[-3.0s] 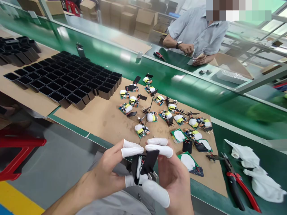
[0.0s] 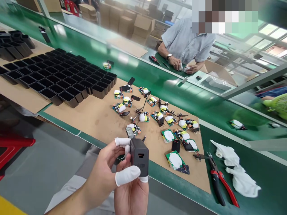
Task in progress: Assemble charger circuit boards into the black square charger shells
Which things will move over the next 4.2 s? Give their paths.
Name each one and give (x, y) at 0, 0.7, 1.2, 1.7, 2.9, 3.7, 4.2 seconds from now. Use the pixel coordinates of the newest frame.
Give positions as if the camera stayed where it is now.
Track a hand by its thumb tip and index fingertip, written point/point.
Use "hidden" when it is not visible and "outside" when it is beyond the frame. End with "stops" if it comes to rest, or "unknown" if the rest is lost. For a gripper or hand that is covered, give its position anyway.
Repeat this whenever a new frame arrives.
black square charger shell: (139, 157) (125, 150) (119, 145) (122, 153) (112, 144) (115, 159) (112, 156)
circuit board with black plug cover: hidden (121, 128) (116, 127) (117, 132) (101, 126) (111, 136) (103, 135)
black tweezers: (144, 140) (141, 142) (157, 158) (147, 166) (137, 157) (153, 178) (143, 173)
left hand: (140, 170)/(134, 144) (129, 160)/(123, 141) (120, 149)/(117, 135) (124, 160)/(117, 141) (114, 150)/(105, 138) (118, 165)/(109, 146) (114, 163)/(106, 147)
right hand: (141, 162)/(135, 153) (143, 145)/(143, 147) (152, 160)/(149, 149) (149, 170)/(140, 158) (135, 155)/(126, 153) (146, 171)/(142, 194) (146, 182)/(134, 184)

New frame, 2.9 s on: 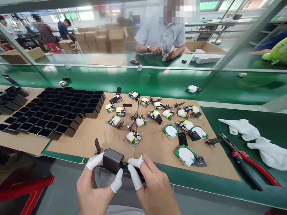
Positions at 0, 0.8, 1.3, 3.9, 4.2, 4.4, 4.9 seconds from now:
black square charger shell: (113, 161) (118, 177) (115, 175) (124, 174) (124, 173) (120, 169) (118, 168)
circuit board with black plug cover: (98, 147) (108, 154) (100, 156) (114, 152) (111, 153) (105, 151) (104, 150)
black tweezers: (136, 169) (147, 190) (139, 186) (156, 188) (152, 184) (142, 179) (139, 181)
left hand: (117, 167)/(105, 158) (123, 183)/(109, 165) (120, 181)/(106, 167) (126, 181)/(117, 166) (125, 179)/(116, 165) (121, 173)/(111, 162) (119, 172)/(110, 162)
right hand: (136, 166)/(128, 166) (147, 181)/(150, 210) (153, 193)/(140, 200) (147, 179)/(142, 188) (154, 185)/(145, 189) (147, 182)/(138, 186) (140, 183)/(138, 198)

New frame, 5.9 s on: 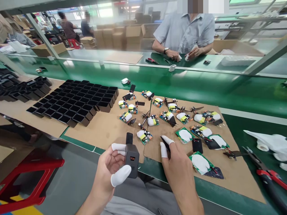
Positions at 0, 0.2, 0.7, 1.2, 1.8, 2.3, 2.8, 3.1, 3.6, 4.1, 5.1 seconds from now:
black square charger shell: (132, 161) (129, 157) (108, 138) (98, 134) (91, 145) (86, 136) (58, 130) (91, 120) (83, 112) (76, 108) (80, 118)
circuit board with black plug cover: (130, 139) (128, 138) (117, 140) (125, 138) (123, 140) (125, 139) (118, 152) (128, 139) (126, 136) (126, 134) (124, 138)
left hand: (137, 169)/(128, 150) (134, 167)/(127, 149) (117, 147)/(114, 137) (123, 142)/(119, 137) (121, 146)/(120, 138) (124, 147)/(121, 137) (118, 169)/(119, 146) (124, 147)/(123, 137) (127, 142)/(123, 139) (120, 142)/(122, 139) (121, 146)/(121, 141)
right hand: (164, 144)/(163, 141) (164, 143)/(165, 138) (120, 150)/(122, 135) (128, 148)/(124, 137) (126, 148)/(120, 139) (130, 148)/(125, 139) (115, 145)/(117, 133) (127, 142)/(129, 137) (134, 145)/(124, 135) (130, 143)/(124, 141) (129, 148)/(120, 139)

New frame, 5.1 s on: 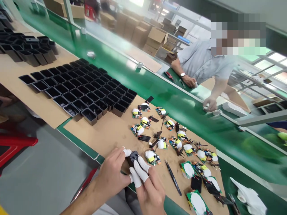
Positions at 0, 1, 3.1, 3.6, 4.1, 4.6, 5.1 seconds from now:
black square charger shell: (133, 161) (135, 156) (191, 91) stops
black square charger shell: hidden hidden (112, 112) (123, 134) (139, 166) (143, 171) (141, 175)
circuit board with black plug cover: (170, 124) (170, 124) (171, 126) (171, 143) (172, 184) (180, 190) (162, 192)
left hand: (127, 163)/(130, 160) (129, 162)/(132, 158) (122, 117)/(121, 113) unknown
right hand: (138, 172)/(134, 162) (138, 171)/(132, 165) (173, 128)/(172, 122) unknown

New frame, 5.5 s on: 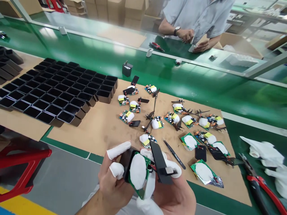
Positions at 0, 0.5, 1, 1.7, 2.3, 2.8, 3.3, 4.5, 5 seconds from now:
black square charger shell: (129, 165) (128, 164) (132, 159) (134, 164) (135, 169) (134, 168) (133, 168) (146, 180) outside
circuit board with black plug cover: (141, 172) (138, 169) (141, 161) (150, 169) (146, 175) (143, 173) (141, 170) (154, 182) outside
left hand: (136, 164)/(130, 173) (132, 164)/(129, 150) (142, 167)/(130, 171) (140, 172)/(125, 170) (139, 173)/(125, 178) (138, 173)/(127, 179) (137, 172)/(126, 179) (157, 188)/(145, 178) outside
right hand: (133, 199)/(152, 157) (132, 196)/(148, 160) (136, 177)/(151, 149) (149, 186)/(164, 153) (146, 198)/(160, 159) (141, 196)/(157, 160) (136, 193)/(147, 160) (150, 190)/(149, 160) outside

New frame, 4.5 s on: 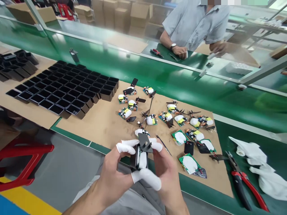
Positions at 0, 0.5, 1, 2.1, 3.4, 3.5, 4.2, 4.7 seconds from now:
black square charger shell: (137, 158) (173, 195) hidden (175, 188) (168, 178) (165, 175) (126, 153) (124, 178)
circuit board with black plug cover: (142, 158) (192, 203) hidden (208, 212) (172, 176) (167, 173) (132, 152) (123, 149)
left hand: (146, 166)/(136, 155) (172, 209)/(169, 197) unknown
right hand: (138, 162)/(140, 143) outside/(180, 198) unknown

